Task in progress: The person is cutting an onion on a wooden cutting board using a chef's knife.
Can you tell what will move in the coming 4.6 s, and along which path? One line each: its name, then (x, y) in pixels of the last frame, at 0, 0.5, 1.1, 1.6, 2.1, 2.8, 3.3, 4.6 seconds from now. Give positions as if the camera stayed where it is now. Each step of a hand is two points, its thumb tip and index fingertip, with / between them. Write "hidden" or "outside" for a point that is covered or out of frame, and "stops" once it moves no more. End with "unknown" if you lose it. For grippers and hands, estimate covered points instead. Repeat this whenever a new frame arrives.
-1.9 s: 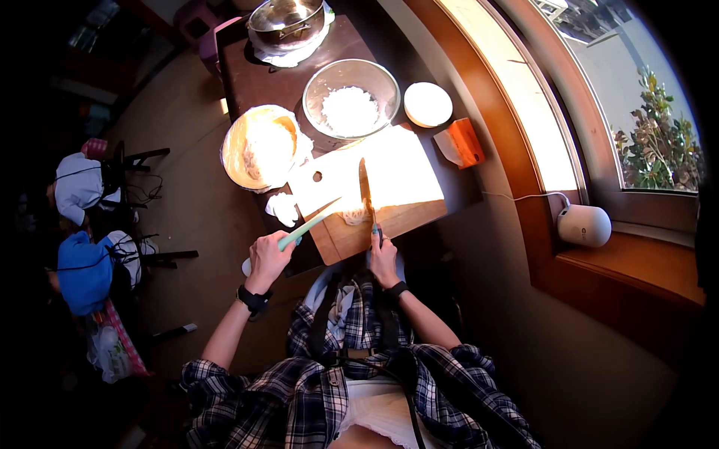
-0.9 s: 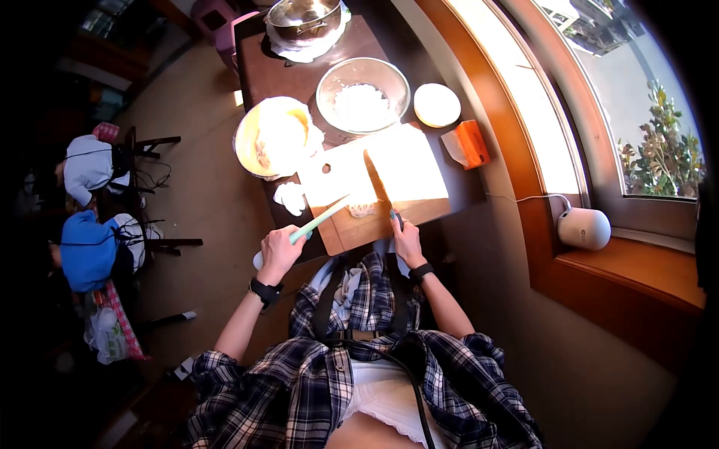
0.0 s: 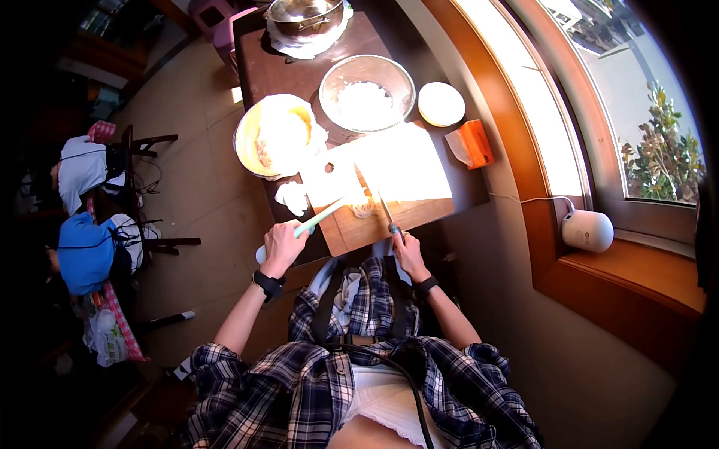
chef's knife: (382, 202) (386, 190) (379, 208) (385, 220) (383, 235) (398, 235) (402, 231) (388, 223)
mint green spatula: (312, 221) (328, 216) (303, 184) (294, 184) (302, 202) (300, 210) (296, 227) (290, 223)
left hand: (306, 229)/(302, 226) (316, 223)/(314, 217) (306, 188)/(309, 179) (286, 192)/(287, 190) (300, 209)/(298, 215) (305, 218)/(300, 223) (302, 228)/(304, 236) (288, 228)/(284, 226)
right hand: (393, 227)/(393, 241) (400, 219)/(416, 216) (397, 233)/(414, 225) (401, 240)/(406, 249) (405, 247)/(410, 243) (427, 248)/(436, 246) (423, 245)/(436, 246) (409, 241)/(415, 258)

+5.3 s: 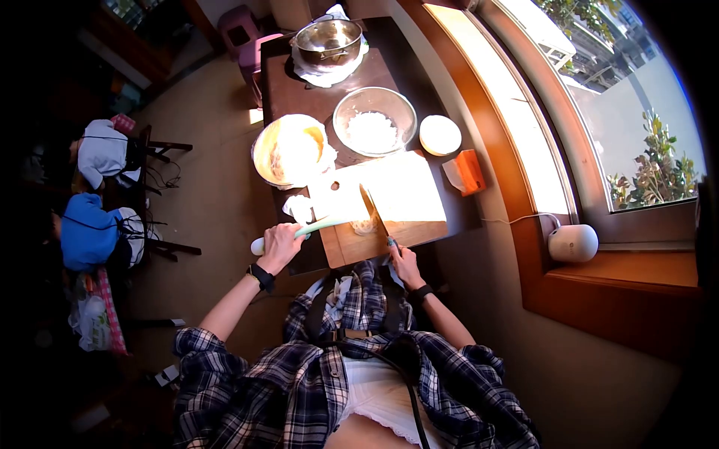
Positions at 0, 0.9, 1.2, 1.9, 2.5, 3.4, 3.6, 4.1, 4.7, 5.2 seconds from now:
chef's knife: (380, 220) (393, 219) (401, 222) (397, 215) (380, 222) (398, 237) (392, 236) (394, 237) (395, 239) (418, 237)
mint green spatula: (311, 228) (329, 225) (332, 220) (321, 216) (304, 226) (302, 239) (300, 241) (299, 241) (305, 233) (320, 211)
left hand: (304, 234)/(300, 230) (321, 228)/(317, 224) (325, 224)/(318, 221) (316, 221)/(308, 221) (300, 228)/(296, 227) (295, 245)/(293, 242) (292, 247)/(289, 244) (292, 247)/(290, 243) (301, 237)/(298, 234) (313, 214)/(308, 211)
right hand: (390, 240)/(392, 254) (403, 238)/(401, 256) (415, 235)/(407, 255) (413, 229)/(406, 249) (393, 239)/(396, 255) (418, 254)/(434, 264) (410, 252)/(429, 260) (413, 251)/(430, 260) (413, 255)/(430, 264) (432, 258)/(432, 279)

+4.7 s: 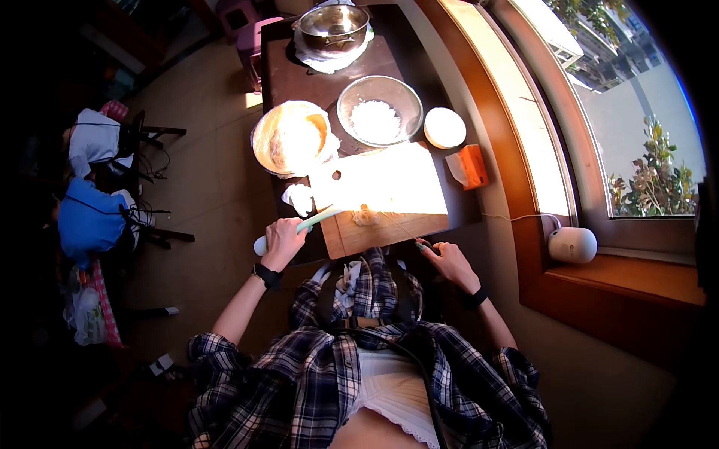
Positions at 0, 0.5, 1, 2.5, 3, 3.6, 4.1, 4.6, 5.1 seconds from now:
chef's knife: (401, 230) (424, 228) (399, 226) (395, 227) (406, 246) (406, 231) (383, 222) stops
mint green spatula: (310, 222) (326, 199) (321, 211) (325, 219) (323, 225) (318, 221) stops
left hand: (305, 226)/(303, 223) (319, 203)/(314, 199) (313, 214)/(307, 208) (319, 223)/(315, 218) (318, 229)/(314, 232) (312, 225)/(309, 227) stops
right hand: (420, 246)/(435, 256) (437, 250)/(436, 271) (409, 246)/(409, 262) (405, 249)/(402, 266) (422, 269)/(428, 272) (418, 255)/(418, 273) (390, 238)/(388, 253) stops

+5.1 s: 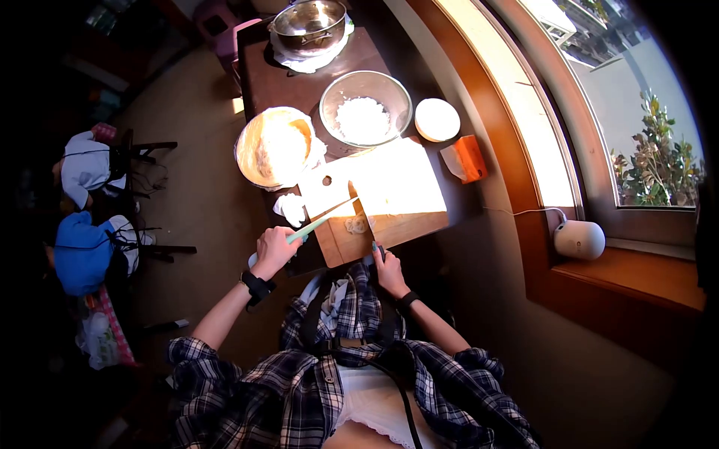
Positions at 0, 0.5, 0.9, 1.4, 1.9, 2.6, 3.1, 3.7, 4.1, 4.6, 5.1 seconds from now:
right hand: (375, 245)/(378, 257) (374, 243)/(377, 254) (370, 242)/(374, 253) (370, 247)/(372, 246) (380, 242)/(383, 259) (380, 242)/(383, 255) (387, 242)/(391, 255) (382, 241)/(385, 256) (376, 243)/(378, 254) (377, 245)/(380, 257) (390, 237)/(394, 250)

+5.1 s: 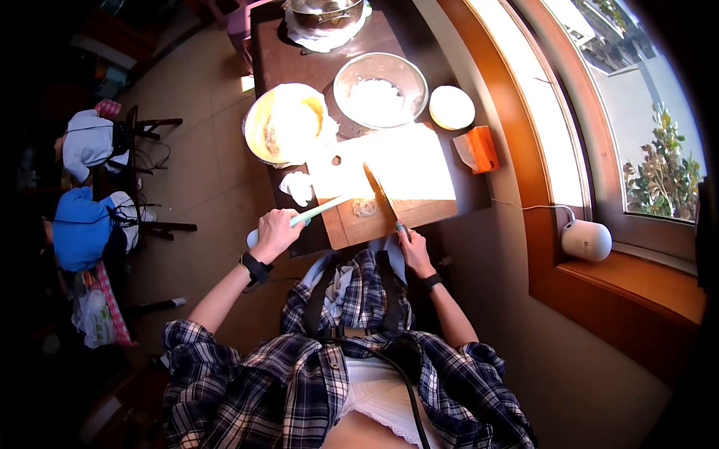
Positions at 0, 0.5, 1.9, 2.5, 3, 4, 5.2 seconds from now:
chef's knife: (388, 203) (377, 207) (369, 203) (376, 201) (372, 202) (389, 199) (386, 221)
mint green spatula: (306, 216) (306, 213) (306, 213) (305, 213) (305, 211) (317, 215) (308, 199)
left hand: (302, 220)/(299, 216) (300, 220)/(298, 217) (300, 219)/(296, 217) (300, 218)/(296, 216) (299, 218)/(295, 215) (306, 222)/(305, 216) (299, 202)/(297, 193)
right hand: (400, 223)/(402, 237) (384, 228)/(384, 243) (377, 226)/(381, 243) (387, 223)/(390, 237) (382, 223)/(385, 236) (401, 222)/(414, 220) (400, 247)/(417, 239)

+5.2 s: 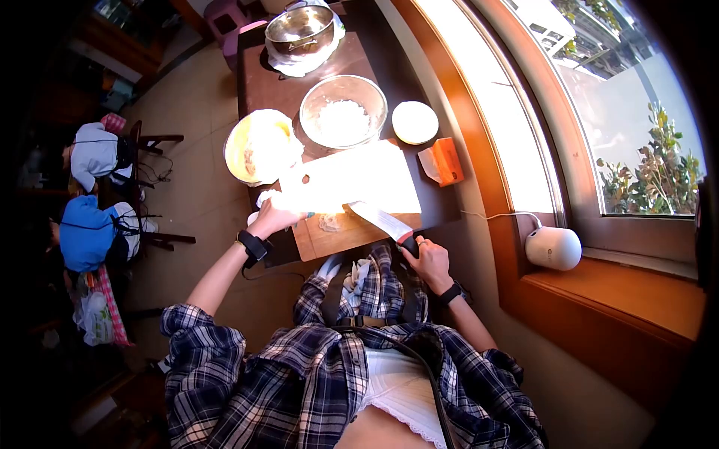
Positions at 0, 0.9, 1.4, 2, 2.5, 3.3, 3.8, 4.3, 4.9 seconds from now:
chef's knife: (386, 224) (404, 234) (389, 230) (377, 215) (378, 215) (378, 213) (374, 216) (385, 217) (394, 207)
left hand: (305, 209)/(302, 201) (318, 213)/(312, 214) (310, 205)/(301, 202) (306, 222)/(307, 223) (310, 221)/(310, 223) stops
right hand: (402, 248)/(417, 239) (419, 257)/(434, 254) (404, 249)/(407, 263) (389, 231)/(390, 250) (389, 230)/(388, 250) (389, 228)/(390, 247) (386, 231)/(387, 248) (394, 231)/(395, 247) (403, 224)/(402, 242)

